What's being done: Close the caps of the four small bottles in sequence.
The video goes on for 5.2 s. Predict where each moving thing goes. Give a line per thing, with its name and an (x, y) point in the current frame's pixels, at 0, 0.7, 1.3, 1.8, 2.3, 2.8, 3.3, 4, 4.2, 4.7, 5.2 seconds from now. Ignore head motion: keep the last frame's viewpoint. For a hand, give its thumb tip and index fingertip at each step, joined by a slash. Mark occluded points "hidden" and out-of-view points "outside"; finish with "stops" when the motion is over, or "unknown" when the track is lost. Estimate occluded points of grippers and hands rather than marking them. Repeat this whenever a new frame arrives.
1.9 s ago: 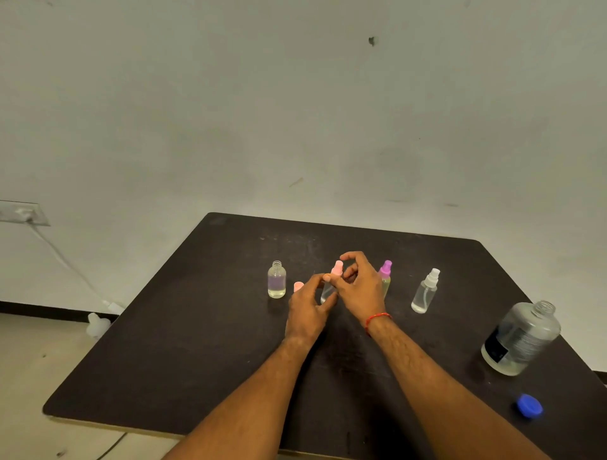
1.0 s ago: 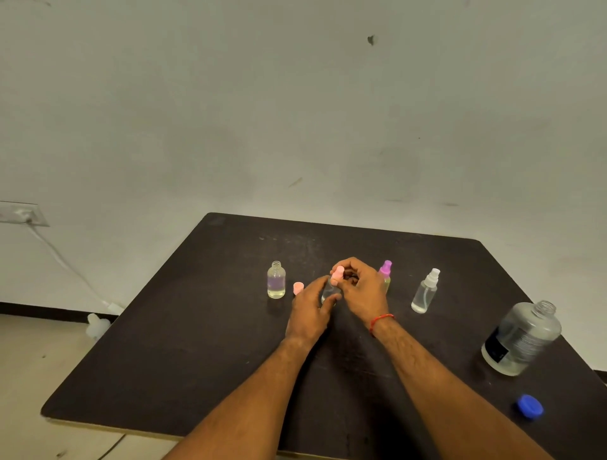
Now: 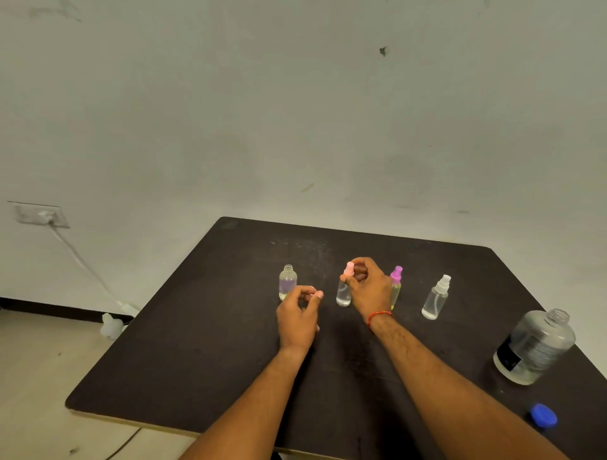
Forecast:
pink screw cap: (309, 291) (309, 291) (306, 281) (304, 273) (296, 268) stops
left hand: (318, 292)/(316, 295) (297, 288)/(282, 268) (299, 289)/(289, 271) (301, 291)/(290, 273) stops
right hand: (343, 275)/(351, 264) (307, 293)/(313, 283) (304, 282)/(303, 278) (302, 280)/(300, 268) (298, 270)/(292, 261) (288, 272)/(293, 248) (297, 273)/(296, 248) (299, 274)/(288, 257) (291, 271)/(294, 256) (291, 270)/(296, 258) (296, 275)/(289, 266)

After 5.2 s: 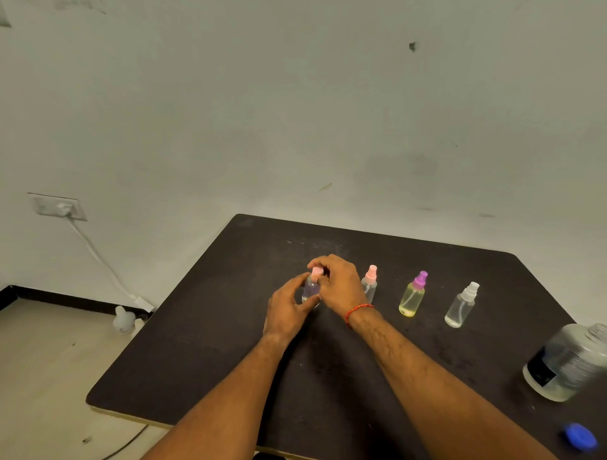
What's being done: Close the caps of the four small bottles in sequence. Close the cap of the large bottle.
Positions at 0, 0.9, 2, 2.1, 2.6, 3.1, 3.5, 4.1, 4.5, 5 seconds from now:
blue screw cap: (580, 436) (580, 436) (580, 436) (580, 436) (580, 436) (580, 436) (572, 432) outside outside outside
left hand: (321, 293)/(313, 274) (319, 293)/(317, 277) (324, 291)/(317, 277) (324, 292)/(317, 276) (324, 302)/(322, 301) (479, 352)/(477, 352) (584, 394)/(533, 340) (590, 400)/(555, 352) (582, 399)/(555, 351) (585, 399)/(560, 353)
right hand: (318, 277)/(310, 267) (314, 277)/(312, 270) (362, 330)/(370, 304) (370, 330)/(379, 305) (443, 356)/(449, 337) (563, 412)/(576, 397) (559, 429)/(573, 415) (604, 398)/outside outside (601, 339)/(605, 318)

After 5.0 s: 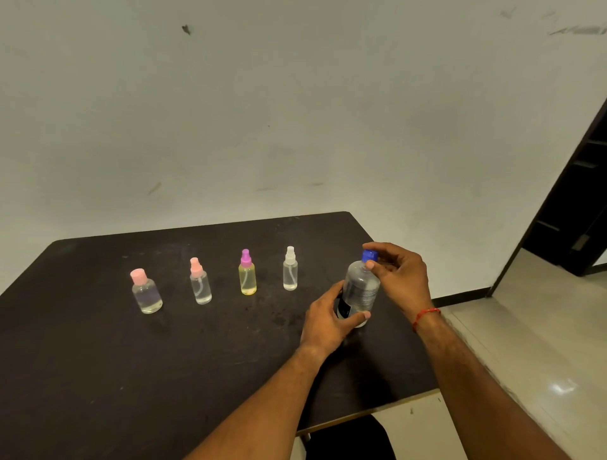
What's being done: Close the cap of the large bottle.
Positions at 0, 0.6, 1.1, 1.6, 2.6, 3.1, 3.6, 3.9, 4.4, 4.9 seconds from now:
right hand: (366, 265)/(366, 247) (362, 264)/(368, 246) (355, 264)/(366, 246) (353, 265)/(363, 246) (357, 261)/(365, 251) (360, 264)/(361, 249) (363, 263)/(358, 250) (349, 264)/(363, 246) stops

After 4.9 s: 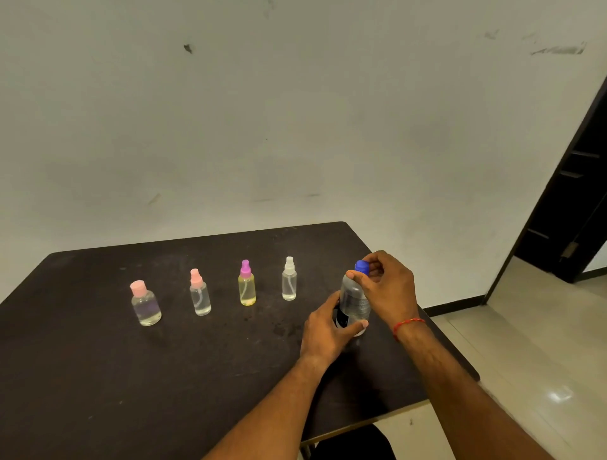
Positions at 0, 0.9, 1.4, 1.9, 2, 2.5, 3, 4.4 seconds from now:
left hand: (368, 321)/(351, 295) (366, 323)/(352, 296) (366, 323)/(351, 294) (367, 323)/(351, 295) (366, 322)/(350, 295) (366, 323)/(352, 295) (366, 323)/(353, 296) (364, 329)/(337, 294)
right hand: (348, 270)/(362, 261) (360, 273)/(361, 259) (364, 275)/(359, 259) (363, 273)/(359, 258) (358, 272)/(360, 260) (360, 273)/(360, 260) (359, 274)/(359, 260) (352, 275)/(363, 265)

